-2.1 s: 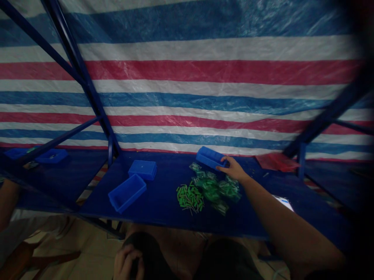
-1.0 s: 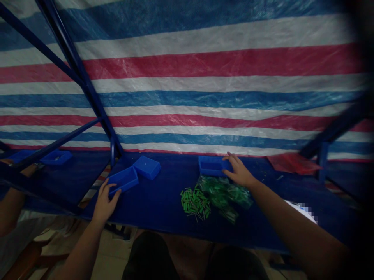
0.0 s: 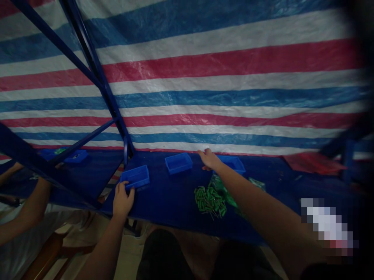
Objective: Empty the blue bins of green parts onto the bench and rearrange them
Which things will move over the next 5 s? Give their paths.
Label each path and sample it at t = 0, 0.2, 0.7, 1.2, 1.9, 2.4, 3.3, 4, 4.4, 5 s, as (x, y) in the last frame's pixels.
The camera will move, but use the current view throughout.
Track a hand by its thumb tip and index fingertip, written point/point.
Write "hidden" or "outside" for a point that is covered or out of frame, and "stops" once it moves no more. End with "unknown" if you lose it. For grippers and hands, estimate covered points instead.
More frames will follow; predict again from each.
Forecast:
blue plastic bin: (231, 164) (226, 165) (245, 164) (243, 166) (237, 166) (239, 172) (239, 170) (239, 171) (238, 170) (242, 171)
blue plastic bin: (134, 178) (137, 176) (155, 169) (182, 163) (180, 163) (177, 168) stops
blue plastic bin: (179, 163) (179, 163) (184, 161) (209, 163) (205, 163) (205, 168) stops
heap of small bags of green parts: (229, 192) (229, 192) (229, 192) (229, 192) (229, 192) (229, 192) (229, 192) (229, 192) (229, 192) (239, 199)
left hand: (132, 186)/(128, 182) (139, 183)/(131, 177) (178, 165)/(173, 158) (207, 168)/(201, 166) (202, 163)/(198, 159) (200, 170)/(195, 161) (202, 171)/(196, 161) (198, 167)/(195, 159) (200, 168)/(195, 160) (203, 176)/(203, 168)
right hand: (198, 148)/(203, 151) (218, 156)/(223, 153) (253, 166)/(256, 163) (224, 163)/(226, 164) (219, 162)/(222, 165) (218, 168)/(221, 171) (252, 180)/(249, 175) (256, 180)/(251, 176) (255, 180)/(250, 174) (245, 194)/(244, 188)

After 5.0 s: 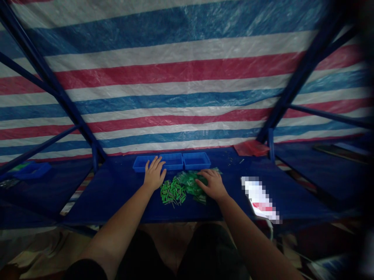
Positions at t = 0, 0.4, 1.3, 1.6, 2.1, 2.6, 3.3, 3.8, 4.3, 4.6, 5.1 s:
heap of small bags of green parts: (194, 184) (195, 185) (194, 186) (193, 186) (192, 186) (191, 186) (187, 189) (192, 190) stops
left hand: (165, 170)/(166, 163) (180, 206)/(177, 187) (170, 170)/(172, 163) (169, 168)/(172, 165) (170, 168)/(173, 166) (172, 192)/(167, 177) (180, 207)/(173, 182) (178, 204)/(172, 183) (177, 203)/(171, 184) stops
right hand: (198, 179)/(198, 174) (196, 180)/(197, 172) (204, 174)/(205, 168) (203, 174)/(204, 168) (200, 177)/(199, 172) (195, 188)/(196, 172) (190, 192)/(188, 179) (178, 164)/(175, 163) (178, 152)/(177, 152) (178, 156)/(177, 155) (179, 166)/(177, 166)

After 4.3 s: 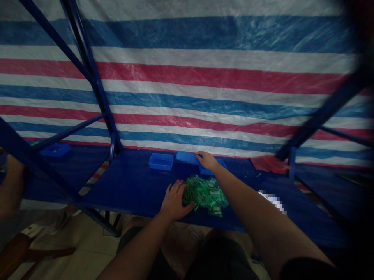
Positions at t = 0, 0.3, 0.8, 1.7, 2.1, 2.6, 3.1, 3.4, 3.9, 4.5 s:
left hand: (194, 205)/(188, 185) (194, 205)/(188, 185) (192, 203)/(188, 186) (193, 204)/(189, 188) (188, 197)/(185, 183) (177, 163)/(177, 157) (177, 163)/(178, 160) (178, 163)/(179, 161) (177, 163)/(178, 161) (175, 162)/(176, 156)
right hand: (197, 155)/(195, 155) (196, 159)/(194, 158) (195, 169)/(192, 169) (193, 169)/(190, 168) (196, 170)/(194, 163) (203, 161)/(201, 158) (200, 162)/(199, 160) (200, 160)/(199, 160) (197, 160)/(199, 166) (196, 160)/(201, 167)

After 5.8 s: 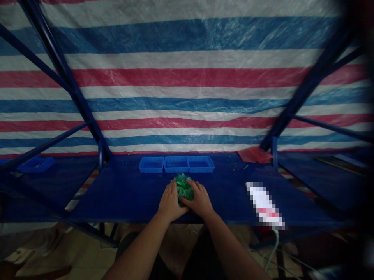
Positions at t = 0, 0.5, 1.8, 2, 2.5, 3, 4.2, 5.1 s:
pile of loose green parts: (182, 193) (180, 190) (181, 199) (180, 198) (177, 189) (174, 185) (172, 190) (175, 193)
left hand: (187, 207)/(177, 180) (183, 202)/(176, 180) (189, 221)/(181, 189) (189, 219)/(184, 191) (177, 197)/(178, 184) (174, 192)/(166, 176) (163, 183)/(163, 176) (157, 205)/(145, 185)
right hand: (183, 197)/(187, 181) (182, 192)/(184, 179) (186, 195)/(190, 180) (183, 195)/(186, 182) (190, 190)/(189, 183) (201, 188)/(198, 182) (165, 197)/(158, 186) (170, 211)/(180, 185)

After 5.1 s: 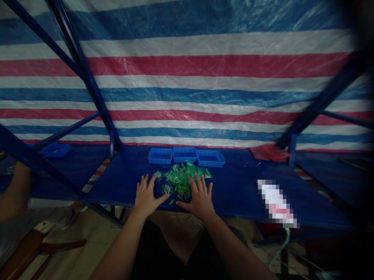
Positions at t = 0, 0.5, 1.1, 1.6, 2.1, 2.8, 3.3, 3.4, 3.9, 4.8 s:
left hand: (167, 193)/(155, 174) (186, 199)/(182, 170) (182, 184)/(176, 162) (171, 161)/(172, 155) (176, 159)/(176, 156) (176, 162)/(176, 159) (175, 164)/(177, 159) (174, 164)/(176, 157) (160, 182)/(161, 180) (163, 186)/(166, 185)
right hand: (178, 200)/(189, 176) (183, 190)/(192, 166) (185, 171)/(190, 156) (188, 157)/(186, 159) unknown

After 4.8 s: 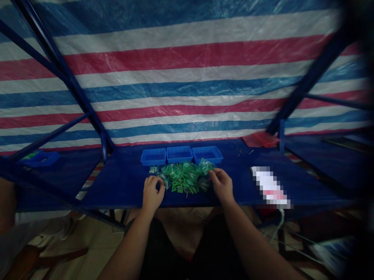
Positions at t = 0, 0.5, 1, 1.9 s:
small clear bag of green parts: (205, 166) (196, 171) (184, 171) (210, 150)
right hand: (209, 171)/(210, 171) (202, 176)/(199, 173) (190, 180)/(187, 173) (210, 157)/(215, 158)

